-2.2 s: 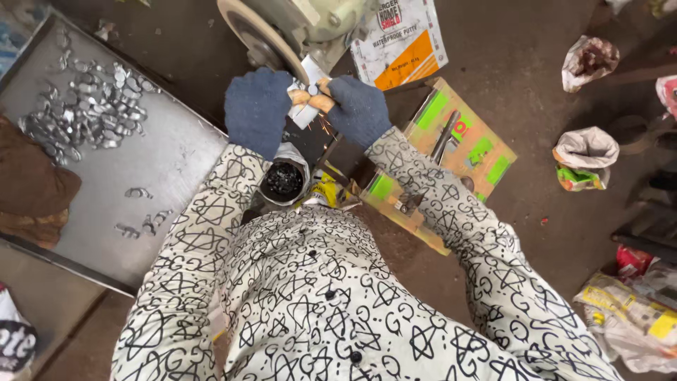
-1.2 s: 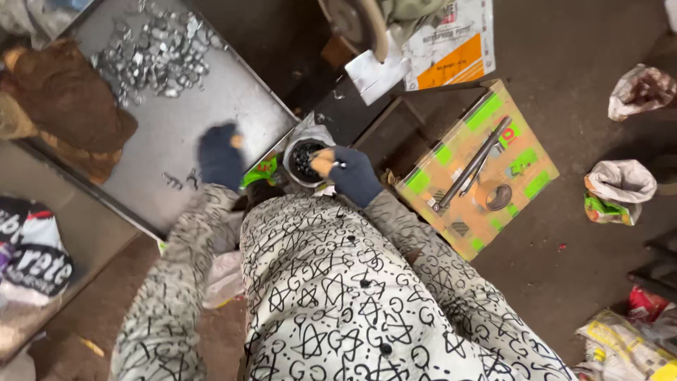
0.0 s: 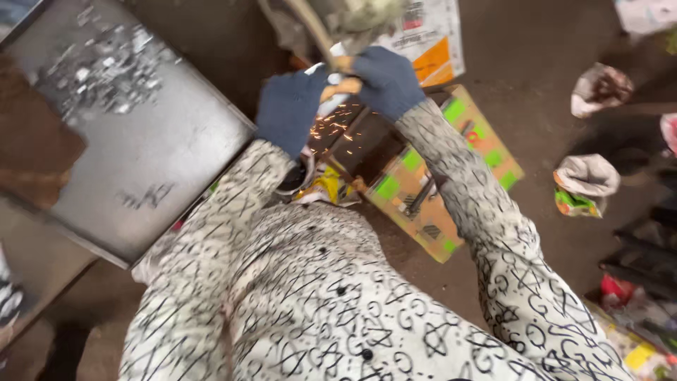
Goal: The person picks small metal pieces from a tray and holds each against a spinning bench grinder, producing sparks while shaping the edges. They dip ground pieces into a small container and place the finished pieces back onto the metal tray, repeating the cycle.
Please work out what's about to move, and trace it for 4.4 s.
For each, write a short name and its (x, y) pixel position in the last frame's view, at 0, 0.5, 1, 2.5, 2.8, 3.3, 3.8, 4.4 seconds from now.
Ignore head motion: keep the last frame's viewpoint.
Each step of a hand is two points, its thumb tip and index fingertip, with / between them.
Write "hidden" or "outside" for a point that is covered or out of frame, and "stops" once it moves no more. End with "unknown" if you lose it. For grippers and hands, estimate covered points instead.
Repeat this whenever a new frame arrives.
small metal piece: hidden (120, 199) (298, 131) hidden hidden hidden hidden hidden
small metal piece: hidden hidden (205, 139) hidden (278, 138) (320, 132) (345, 76) (340, 88)
left hand: (345, 85)/(337, 70) (126, 172)/(91, 178) (301, 132)/(304, 98) (235, 116)/(220, 99) (303, 125)/(300, 120) (313, 109)/(305, 115) (333, 79)/(330, 72) (342, 104)/(334, 97)
right hand: (327, 79)/(325, 60) (298, 159)/(302, 158) (305, 124)/(291, 132) (271, 173)/(279, 155) (294, 159)/(307, 139) (313, 142)/(321, 119) (319, 80)/(337, 61) (333, 70)/(339, 46)

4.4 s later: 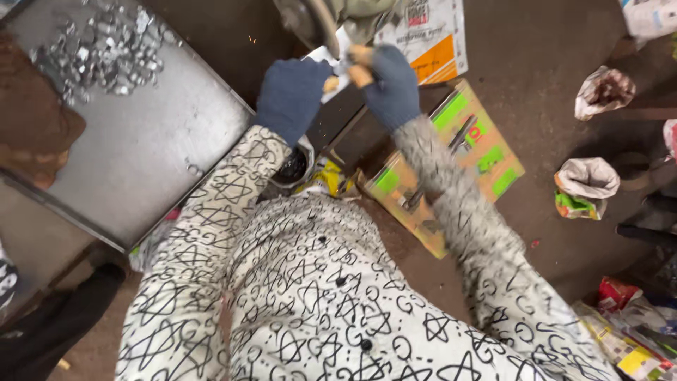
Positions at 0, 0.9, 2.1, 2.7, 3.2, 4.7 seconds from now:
pile of small metal pieces: (100, 53) (100, 53) (100, 53) (100, 53) (98, 44) (144, 66)
small metal piece: (194, 167) (319, 108) (338, 69) (338, 64) hidden hidden
left hand: (345, 90)/(338, 82) (315, 80)/(312, 78) (333, 72)/(324, 48) (330, 63)/(331, 52) (139, 27)/outside outside
right hand: (337, 52)/(344, 27) (297, 110)/(315, 100) (330, 69)/(344, 44) (325, 59)/(325, 38) (318, 133)/(306, 134) (329, 150)/(321, 157)

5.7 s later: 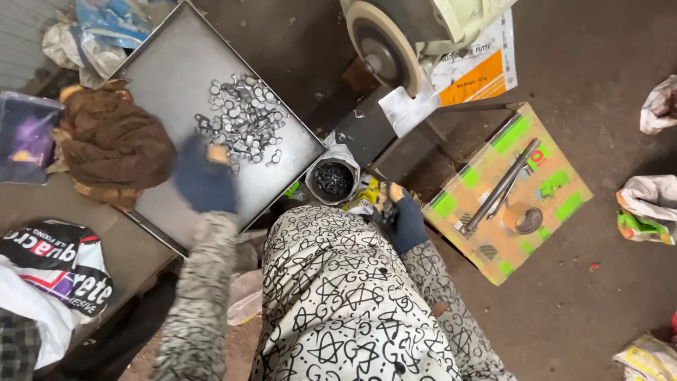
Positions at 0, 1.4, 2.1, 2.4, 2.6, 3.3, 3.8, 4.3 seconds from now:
small metal piece: hidden (395, 157) (426, 103) (419, 100) (417, 99) hidden hidden hidden
small metal piece: (274, 158) (274, 158) (274, 158) (274, 158) (274, 158) (320, 152) (419, 121) (438, 103)
left hand: (221, 134)/(199, 109) (391, 157)/(397, 130) (420, 104)/(403, 84) (389, 110)/(394, 84) (402, 106)/(408, 77) (323, 133)/(323, 112) (402, 127)/(393, 97) (417, 96)/(402, 81)
right hand: (390, 165)/(376, 167) (394, 161)/(391, 143) (415, 103)/(432, 79) (405, 105)/(415, 80) (409, 101)/(410, 78) (379, 166)/(366, 168) (423, 130)/(433, 106) (404, 101)/(422, 75)

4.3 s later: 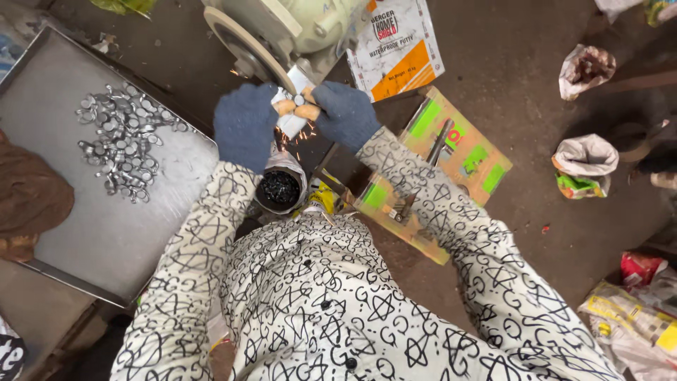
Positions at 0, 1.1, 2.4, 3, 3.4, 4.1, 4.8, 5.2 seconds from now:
small metal piece: (179, 127) hidden (299, 101) (307, 178) hidden hidden hidden hidden
small metal piece: hidden hidden hidden hidden hidden (224, 172) (292, 116) (301, 101)
left hand: (298, 95)/(280, 82) (202, 155)/(200, 142) (293, 100)/(280, 93) (308, 169)/(294, 133) (163, 171)/(162, 156) (236, 162)/(233, 123) (283, 119)/(265, 90) (297, 99)/(286, 87)
right hand: (267, 103)/(279, 75) (267, 192)/(267, 174) (273, 102)/(287, 81) (316, 131)/(299, 137) (278, 185)/(266, 188) (279, 195)/(289, 175) (296, 131)/(309, 103) (274, 102)/(292, 75)

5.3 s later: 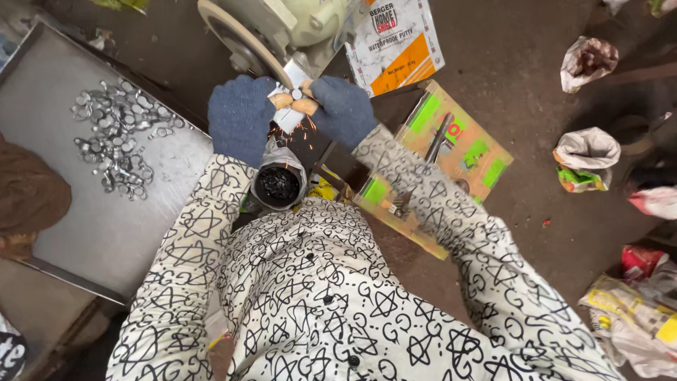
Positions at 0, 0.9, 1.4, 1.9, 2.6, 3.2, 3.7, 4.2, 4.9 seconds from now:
small metal piece: hidden hidden hidden hidden hidden (296, 99) (296, 94) (312, 198) hidden
left hand: (292, 94)/(286, 82) (179, 103)/(155, 69) (179, 165)/(184, 136) (145, 125)/(110, 110) (173, 116)/(169, 106) (289, 106)/(280, 85) (288, 101)/(280, 85) (262, 141)/(239, 101) (277, 105)/(262, 84)
right hand: (267, 90)/(285, 70) (313, 168)/(298, 168) (304, 170)/(287, 173) (296, 167)/(277, 169) (284, 168)/(273, 169) (286, 105)/(295, 79) (280, 107)/(281, 82) (308, 152)/(292, 155) (282, 119)/(290, 92)

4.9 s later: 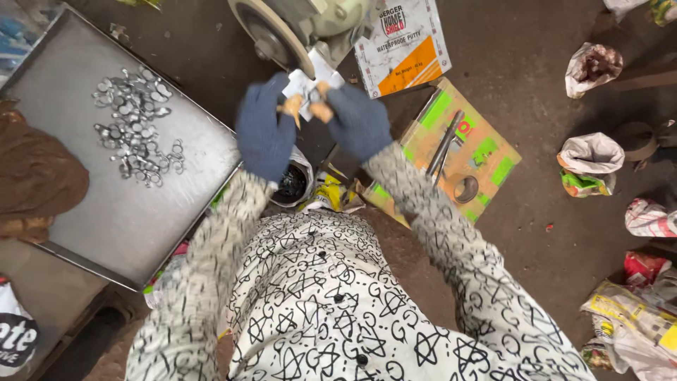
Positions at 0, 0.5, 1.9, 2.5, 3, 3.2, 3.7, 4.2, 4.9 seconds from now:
pile of small metal pieces: (134, 125) (134, 125) (134, 125) (134, 125) (134, 125) (134, 125) (134, 125) (134, 125) (120, 107)
small metal piece: (310, 95) (316, 82) hidden hidden hidden hidden hidden hidden hidden
small metal piece: (177, 149) (177, 149) (321, 85) (313, 80) hidden hidden hidden hidden hidden
small metal piece: (178, 166) (178, 166) (178, 166) (178, 166) (228, 136) (251, 123) (314, 86) (317, 81) hidden
left hand: (300, 91)/(286, 70) (308, 83)/(294, 67) (318, 84)/(301, 74) (304, 95)/(302, 74) (211, 147)/(192, 119) (190, 151)/(189, 133) (301, 95)/(299, 68) (298, 85)/(295, 63) (149, 114)/(83, 100)
right hand: (304, 105)/(313, 78) (303, 90)/(307, 69) (306, 88)/(315, 63) (313, 91)/(308, 69) (301, 155)/(304, 152) (274, 167)/(283, 150) (305, 98)/(315, 74) (301, 90)/(310, 68) (313, 165)/(300, 170)

